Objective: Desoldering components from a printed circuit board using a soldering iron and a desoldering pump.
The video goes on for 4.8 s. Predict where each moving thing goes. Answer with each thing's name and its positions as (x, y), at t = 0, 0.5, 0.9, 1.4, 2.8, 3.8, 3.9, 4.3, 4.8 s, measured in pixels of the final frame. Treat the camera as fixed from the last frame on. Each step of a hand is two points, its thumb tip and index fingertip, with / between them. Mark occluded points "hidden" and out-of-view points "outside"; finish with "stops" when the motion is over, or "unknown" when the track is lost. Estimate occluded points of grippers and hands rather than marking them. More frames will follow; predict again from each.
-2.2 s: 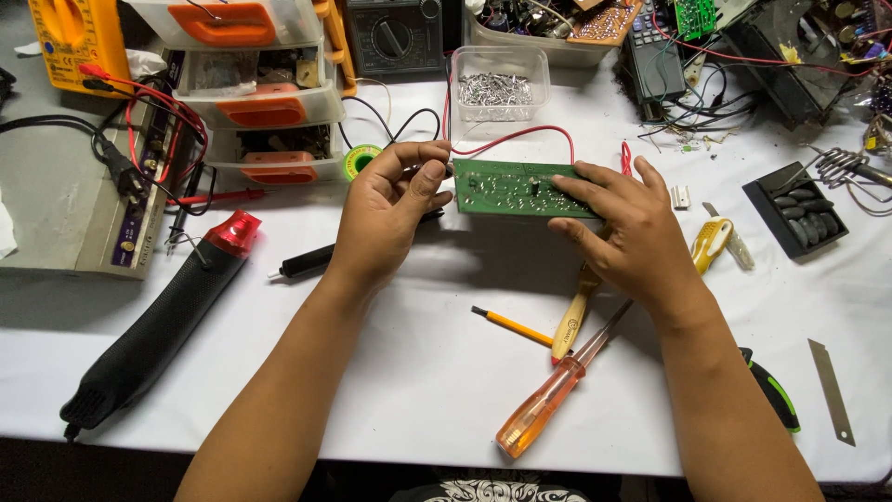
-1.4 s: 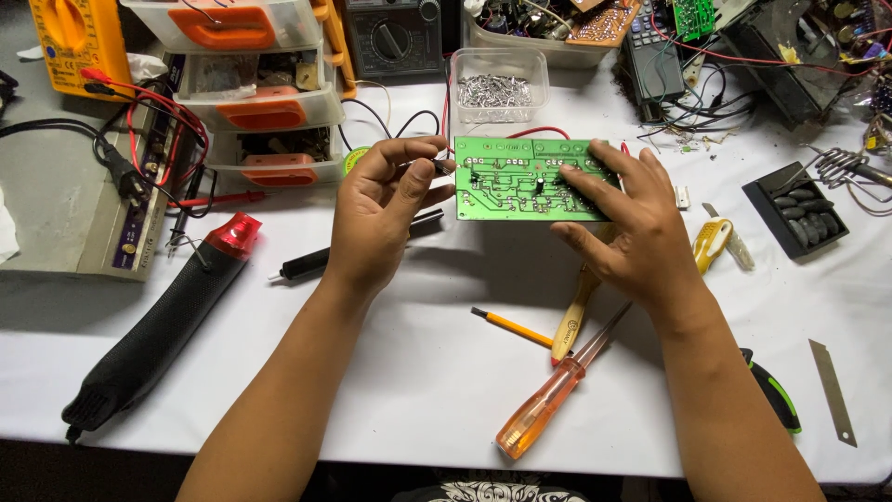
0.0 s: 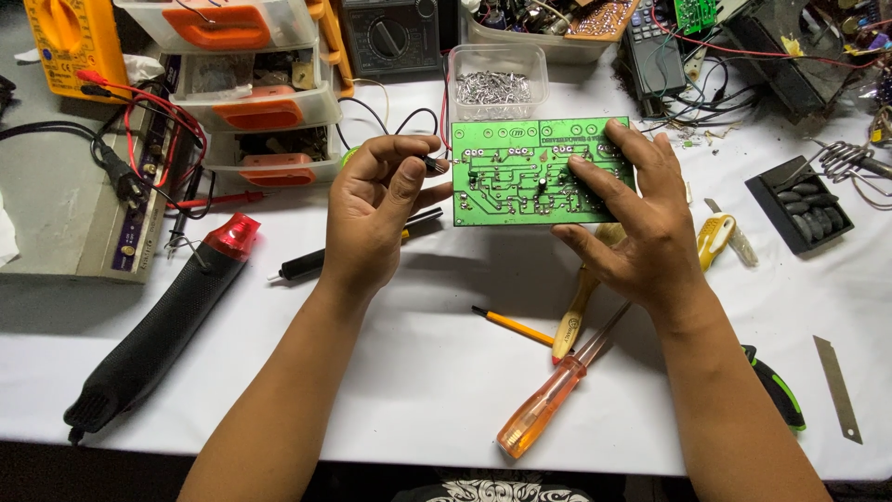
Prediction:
green printed circuit board: (544, 172) (543, 172) (529, 195) (528, 208) (524, 209) (513, 170) (512, 171) (514, 198) (519, 200)
small black capacitor: (435, 166) (438, 168) (428, 160) (438, 164) hidden (445, 172) (443, 172) (464, 191) (469, 195)
left hand: (417, 164)/(423, 154) (418, 165)/(428, 156) (421, 165)/(425, 147) (434, 173)/(435, 157) (480, 217)/(483, 200) (437, 172)/(438, 154) (436, 172)/(438, 154) (462, 192)/(466, 173) (468, 203)/(469, 185)
right hand: (557, 227)/(576, 162) (556, 227)/(576, 163) (543, 243)/(553, 181) (546, 256)/(550, 191) (546, 262)/(548, 195) (551, 164)/(543, 160) (549, 166)/(543, 162) (542, 232)/(539, 207) (748, 227)/(686, 260)

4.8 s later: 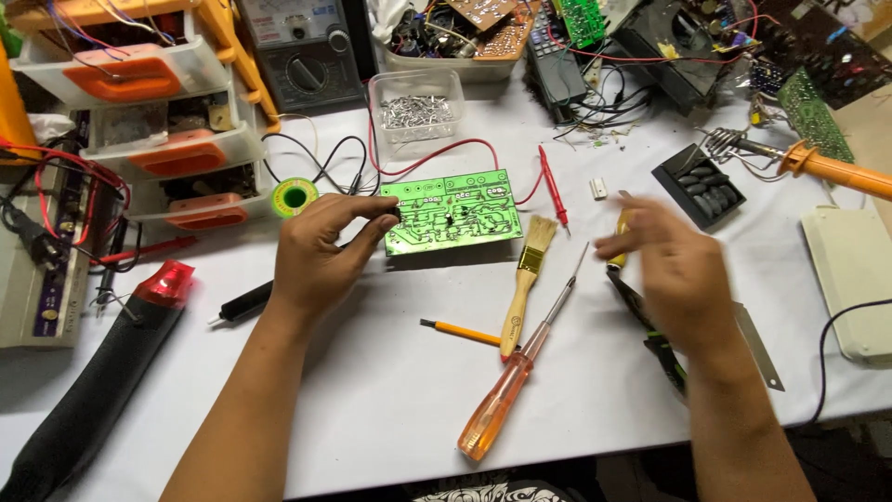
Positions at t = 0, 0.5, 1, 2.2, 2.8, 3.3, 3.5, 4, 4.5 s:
black and green needle-nose pliers: (655, 342) (655, 342) (655, 342) (642, 315) (619, 329) (620, 343) (619, 341) (613, 331) (608, 320)
small black capacitor: (396, 213) (399, 216) (402, 217) (417, 229) stops
left hand: (396, 221)/(395, 203) (402, 226)/(399, 208) (399, 226)/(400, 210) (413, 237)/(417, 222) stops
right hand: (643, 212)/(602, 247) (624, 260)/(623, 253) (692, 237)/(670, 198) (643, 336)/(647, 293) (620, 346)/(618, 311) (624, 362)/(619, 320) (623, 359)/(618, 320) (617, 350)/(613, 313) (611, 335)/(612, 304)

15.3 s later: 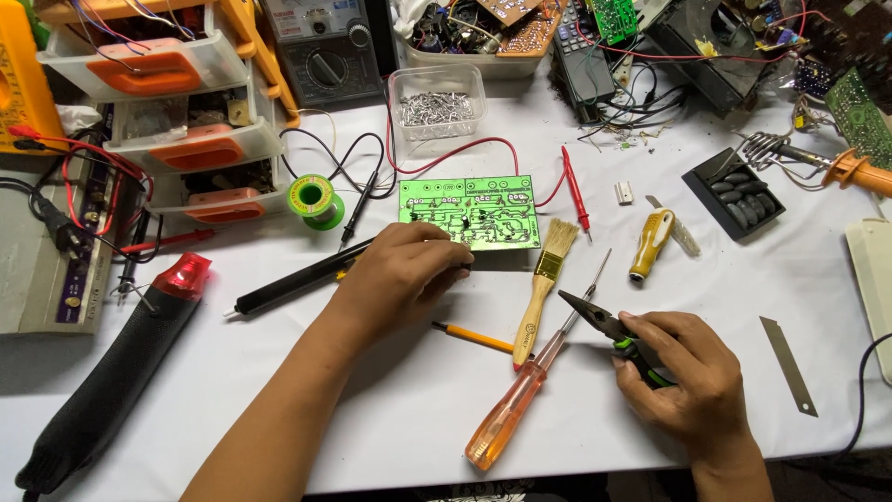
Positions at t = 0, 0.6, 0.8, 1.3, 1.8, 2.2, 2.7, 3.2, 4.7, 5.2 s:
black and green needle-nose pliers: (627, 340) (627, 340) (626, 340) (626, 341) (626, 341) (625, 341) (626, 340) (630, 340) (655, 341) (683, 358)
small black capacitor: (467, 265) (466, 268) (466, 268) (463, 261) (460, 246) (462, 244) (469, 242) (469, 237) (453, 226) (447, 224)
left hand: (462, 265)/(462, 261) (462, 274)/(466, 264) (461, 273)/(467, 264) (457, 267)/(462, 257) (451, 253)/(458, 239) (459, 250)/(463, 239) (466, 245)/(470, 233) (465, 243)/(472, 228) (449, 230)/(454, 216) (444, 231)/(449, 213)
right hand: (629, 348)/(627, 316) (629, 348)/(627, 316) (629, 348)/(627, 316) (629, 351)/(627, 316) (628, 349)/(626, 317) (626, 348)/(624, 316) (626, 349)/(624, 317) (628, 349)/(624, 320) (655, 354)/(654, 318) (684, 368)/(681, 332)

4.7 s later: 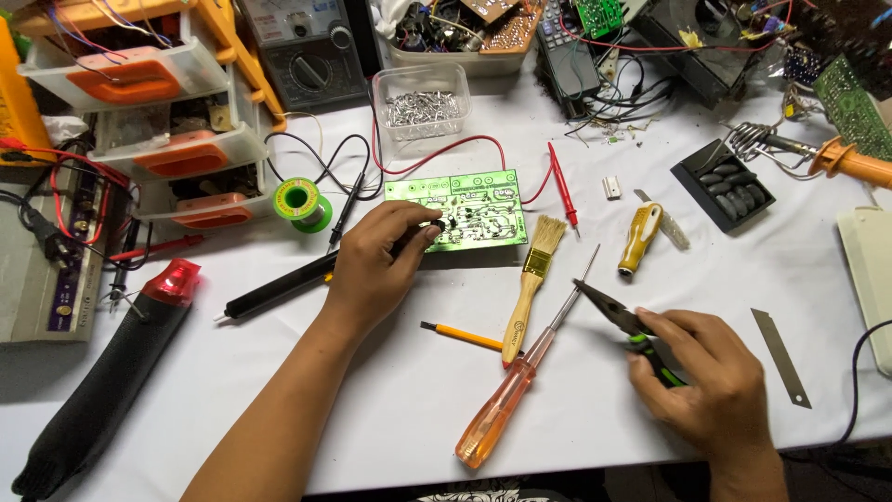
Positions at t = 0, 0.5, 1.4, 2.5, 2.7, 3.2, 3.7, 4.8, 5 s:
black and green needle-nose pliers: (640, 335) (671, 350) (677, 339) stops
orange soldering iron: (854, 165) (854, 165) (883, 170) outside (838, 165) (663, 193) (590, 209) (574, 216) (575, 215)
left hand: (434, 229)/(438, 215) (428, 230)/(433, 212) (430, 234)/(434, 212) (447, 218)/(453, 205) (452, 222)/(460, 212) stops
right hand: (644, 348)/(642, 311) (675, 361)/(671, 325) outside outside (882, 197)/(851, 166) (703, 217)/(694, 205) (618, 226)/(613, 219) (595, 236)/(592, 228) (595, 234)/(592, 227)

